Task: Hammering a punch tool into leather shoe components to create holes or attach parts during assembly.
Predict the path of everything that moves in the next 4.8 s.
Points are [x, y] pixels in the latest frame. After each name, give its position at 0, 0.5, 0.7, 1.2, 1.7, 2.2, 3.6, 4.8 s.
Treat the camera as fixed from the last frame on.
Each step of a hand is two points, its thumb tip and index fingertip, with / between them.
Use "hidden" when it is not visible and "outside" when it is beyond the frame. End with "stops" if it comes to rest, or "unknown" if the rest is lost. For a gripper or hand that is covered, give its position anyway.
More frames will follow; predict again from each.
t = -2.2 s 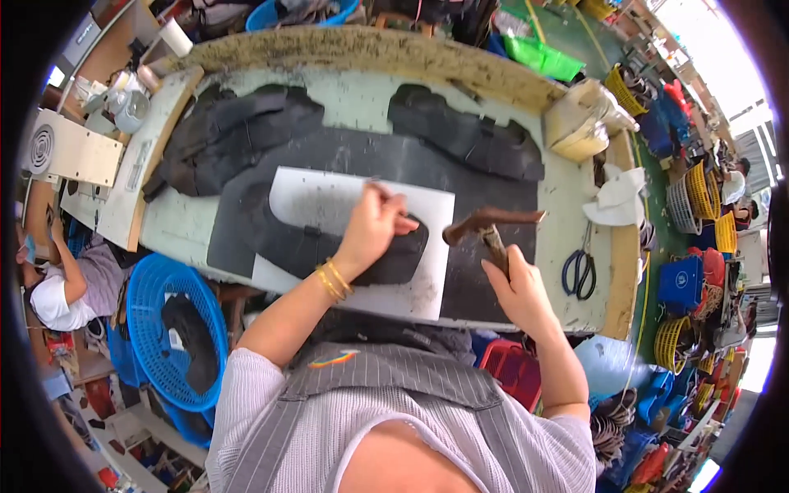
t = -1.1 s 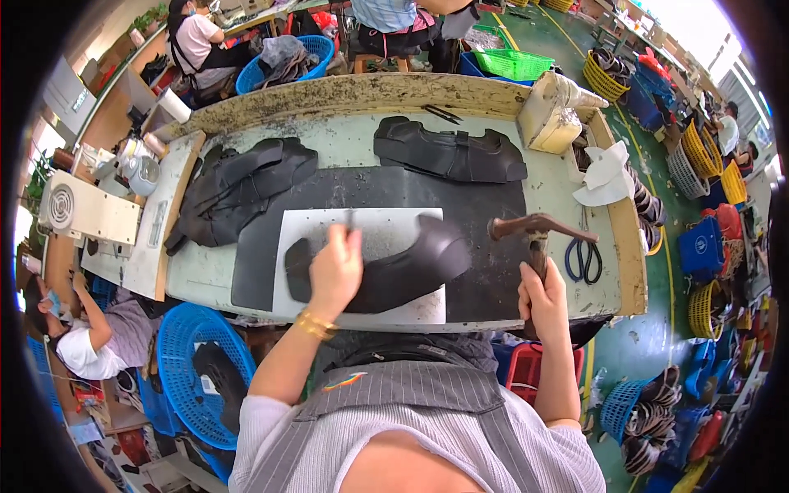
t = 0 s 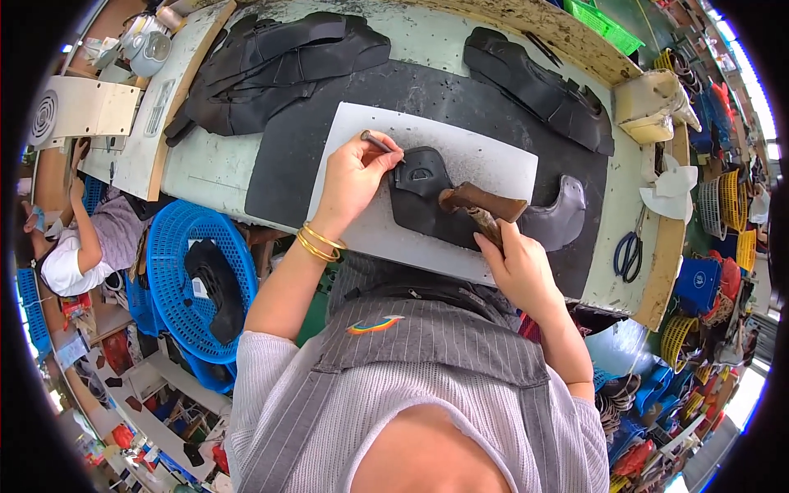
wooden-handled hammer: [483, 216] [541, 122] [477, 168] [482, 196] [493, 204] [644, 104] [635, 212] [569, 228]
metal punch tool: [383, 147] [391, 151] [394, 149] [401, 143] [405, 138] [428, 143] [223, 103] [449, 202]
black leather shoe upper: hidden hidden hidden hidden hidden hidden [260, 51] [367, 195]
left hand: [396, 155]/[395, 150] [404, 164]/[400, 158] [407, 159]/[411, 152] [411, 150]/[413, 148] [415, 144]/[418, 142] [433, 157]/[434, 150] [243, 85]/[233, 75] [457, 204]/[442, 190]
right hand: [481, 240]/[499, 236] [521, 163]/[545, 168] [470, 201]/[496, 195] [485, 228]/[506, 227] [492, 234]/[512, 230] [575, 147]/[594, 148] [616, 224]/[620, 230] [548, 251]/[559, 257]

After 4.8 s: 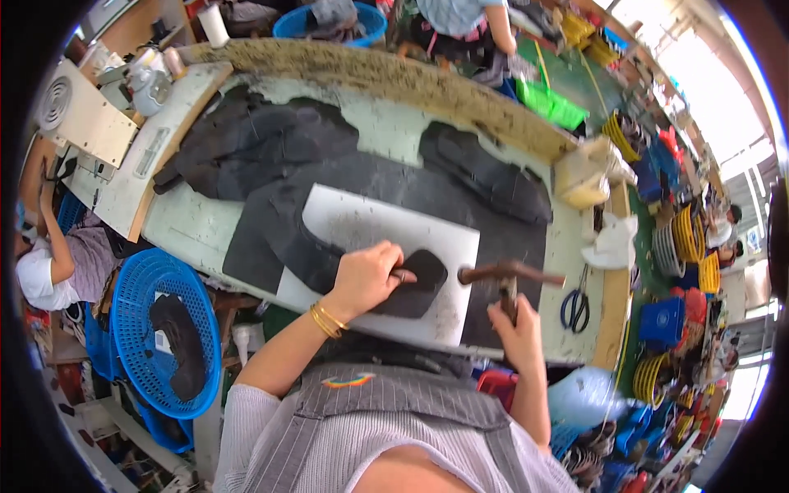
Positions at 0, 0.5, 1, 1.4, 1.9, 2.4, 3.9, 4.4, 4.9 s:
wooden-handled hammer: [509, 287] [462, 286] [465, 281] [478, 268] [514, 262] [501, 284] [473, 276] [439, 274] [440, 265]
metal punch tool: [401, 274] [392, 234] [399, 240] [407, 236] [411, 244] [415, 249] [345, 212] [348, 238] [353, 237]
black leather shoe upper: [330, 266] [340, 270] [340, 270] [340, 270] [340, 270] [340, 270] [457, 293] [432, 288] [432, 288]
left hand: [408, 275]/[395, 263] [408, 243]/[406, 243] [409, 251]/[408, 246] [414, 249]/[413, 241] [419, 255]/[419, 250] [422, 257]/[422, 255] [362, 218]/[360, 216] [363, 245]/[361, 242] [364, 246]/[362, 243]
right hand: [491, 309]/[503, 313] [457, 309]/[475, 309] [462, 308]/[477, 308] [474, 294]/[490, 293] [505, 290]/[523, 292] [493, 309]/[510, 314] [467, 306]/[485, 306] [436, 296]/[454, 296] [442, 290]/[462, 288]

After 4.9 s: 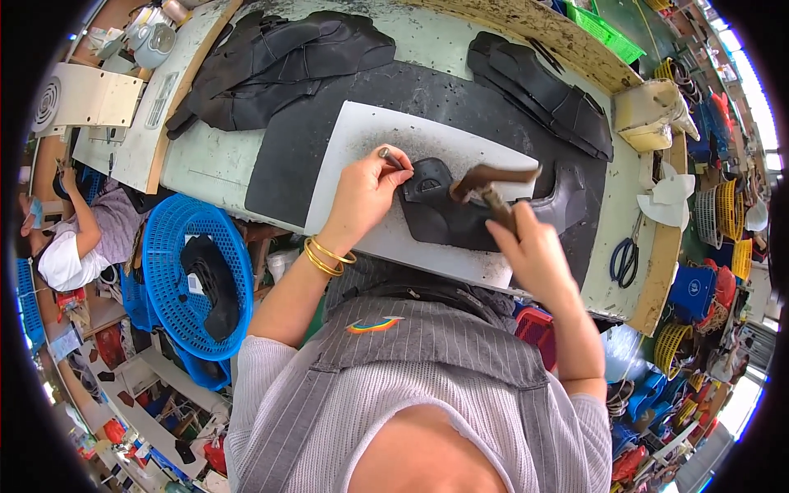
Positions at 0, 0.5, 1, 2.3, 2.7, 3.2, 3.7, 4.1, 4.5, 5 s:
wooden-handled hammer: [493, 197] [485, 210] [609, 128] [545, 151] [526, 181] [612, 85] [625, 213] [556, 214] [569, 215] [519, 222]
metal punch tool: [393, 160] [393, 150] [418, 162] [441, 162] [383, 126] [289, 36] [329, 92] [323, 108] [314, 131] [442, 149]
black leather shoe upper: [481, 227] [481, 227] [481, 227] [481, 227] [492, 221] [557, 94] [555, 101] stops
black leather shoe upper: hidden hidden hidden hidden hidden [312, 59] [360, 102] [378, 78] stops
black leather shoe upper: hidden hidden hidden hidden hidden hidden [278, 36] [250, 44] [379, 73] [388, 198]
left hand: [405, 171]/[404, 168] [405, 155]/[408, 153] [420, 169]/[420, 166] [437, 171]/[436, 165] [394, 120]/[394, 122] [307, 48]/[284, 31] [349, 104]/[343, 84] [245, 56]/[234, 58] [322, 130]/[321, 107] [460, 155]/[461, 164]
right hand: [494, 227]/[516, 227] [484, 238]/[504, 234] [557, 160]/[581, 165] [537, 183]/[559, 181] [507, 220]/[526, 178] [591, 109]/[609, 115] [602, 228]/[604, 228] [541, 240]/[553, 245] [548, 234]/[552, 243] [514, 246]/[531, 249]

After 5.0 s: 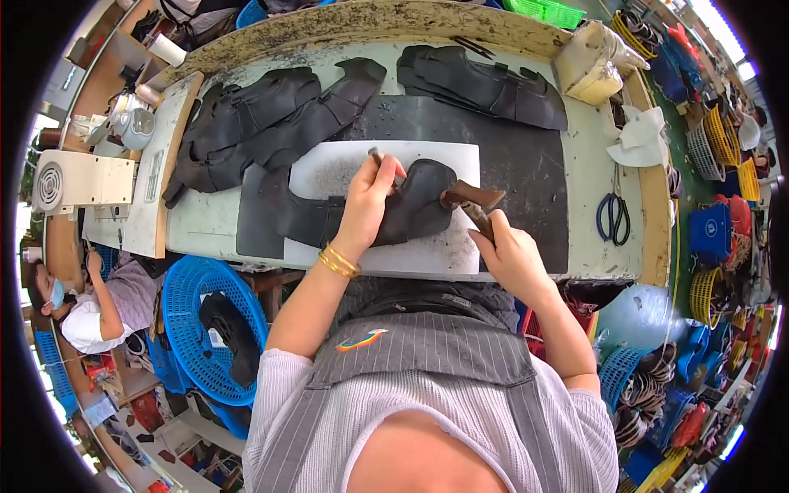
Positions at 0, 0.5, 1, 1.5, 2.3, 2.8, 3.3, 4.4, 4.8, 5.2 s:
wooden-handled hammer: [475, 211] [479, 214] [487, 184] [556, 121] [619, 106] [561, 205] [423, 206] [427, 196] [474, 79] [438, 194]
metal punch tool: [381, 164] [396, 160] [402, 161] [418, 164] [433, 168] [296, 194] [317, 168] [343, 171] [358, 172] [351, 162]
black leather shoe upper: [345, 219] [343, 224] [343, 224] [343, 224] [343, 224] [347, 228] [443, 207] [408, 196] stops
left hand: [397, 165]/[402, 173] [414, 167]/[410, 165] [415, 168]/[413, 165] [427, 177]/[426, 168] [440, 178]/[440, 174] [319, 188]/[313, 183] [342, 167]/[340, 165] [355, 173]/[354, 170] [363, 180]/[360, 176] [365, 165]/[362, 163]
right hand: [475, 234]/[495, 233] [477, 236]/[496, 233] [488, 214]/[508, 212] [533, 161]/[557, 168] [564, 145]/[583, 155] [552, 226]/[565, 237] [435, 231]/[455, 223] [432, 222]/[453, 215] [423, 152]/[447, 143] [441, 219]/[460, 213]

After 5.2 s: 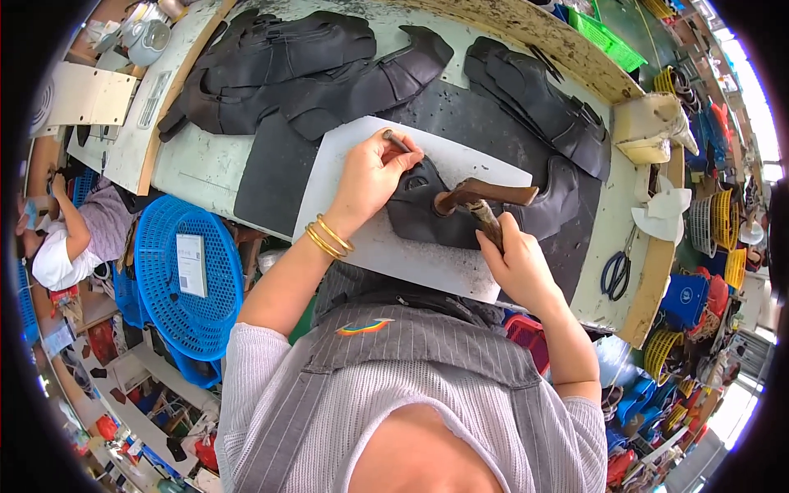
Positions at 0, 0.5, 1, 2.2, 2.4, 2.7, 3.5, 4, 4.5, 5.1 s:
wooden-handled hammer: [483, 211] [655, 118] [499, 177] [507, 219] [512, 226] [509, 205] [521, 202] [611, 162] [578, 188] [524, 152]
metal punch tool: [401, 145] [424, 148] [430, 59] [420, 140] [422, 134] [423, 141] [433, 140] [464, 159] [457, 153] [433, 127]
black leather shoe upper: [372, 86] [372, 86] [372, 86] [363, 194] [363, 204] stops
black leather shoe upper: [473, 228] [473, 228] [481, 172] [547, 99] stops
left hand: [415, 154]/[412, 150] [426, 163]/[425, 157] [445, 63]/[440, 76] [442, 150]/[439, 161] [440, 143]/[441, 146] [439, 154]/[436, 148] [446, 150]/[447, 145] [457, 167]/[460, 161] [466, 166]/[467, 162] [445, 120]/[443, 127]
right hand: [480, 238]/[499, 237] [568, 147]/[587, 155] [486, 204]/[511, 177] [500, 242]/[520, 244] [504, 252]/[525, 254] [503, 230]/[522, 231] [516, 226]/[536, 230] [554, 193]/[577, 195] [565, 215]/[583, 222] [496, 186]/[516, 177]

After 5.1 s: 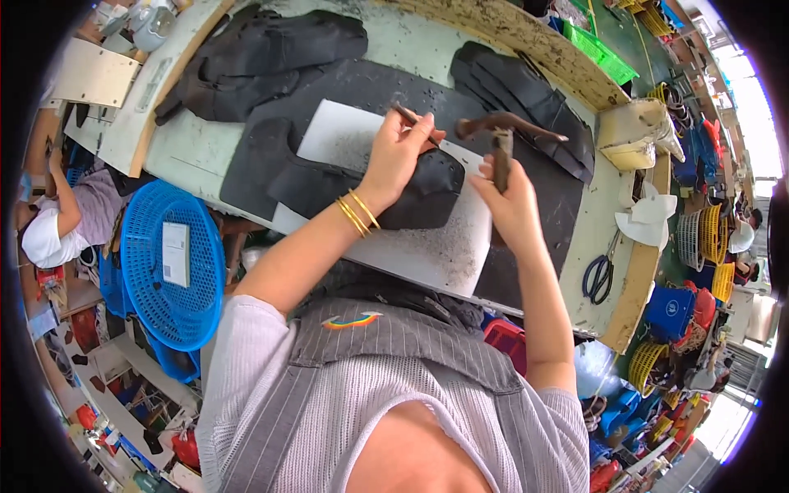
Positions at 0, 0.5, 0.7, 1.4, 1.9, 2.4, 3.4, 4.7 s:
wooden-handled hammer: [502, 148] [547, 176] [554, 193] [572, 216] [503, 224] [417, 229] [412, 199] [479, 195]
metal punch tool: [413, 122] [408, 182] [415, 199] [461, 227] [304, 141] [316, 156] [334, 152] [328, 144]
black leather shoe upper: [343, 195] [409, 216] [416, 235] [418, 249] [411, 240] [411, 240] [411, 240] [425, 244]
left hand: [424, 115]/[423, 123] [404, 214]/[410, 190] [422, 239]/[427, 215] [479, 250]/[467, 240] [308, 127]/[324, 135] [330, 166]/[328, 159] [345, 164]/[346, 159] [345, 146]/[343, 152]
right hand: [473, 180]/[493, 173] [509, 181]/[529, 185] [520, 193]/[536, 196] [535, 215]/[552, 217] [482, 248]/[498, 239] [412, 247]/[429, 236] [412, 223]/[436, 219] [459, 218]/[476, 197]

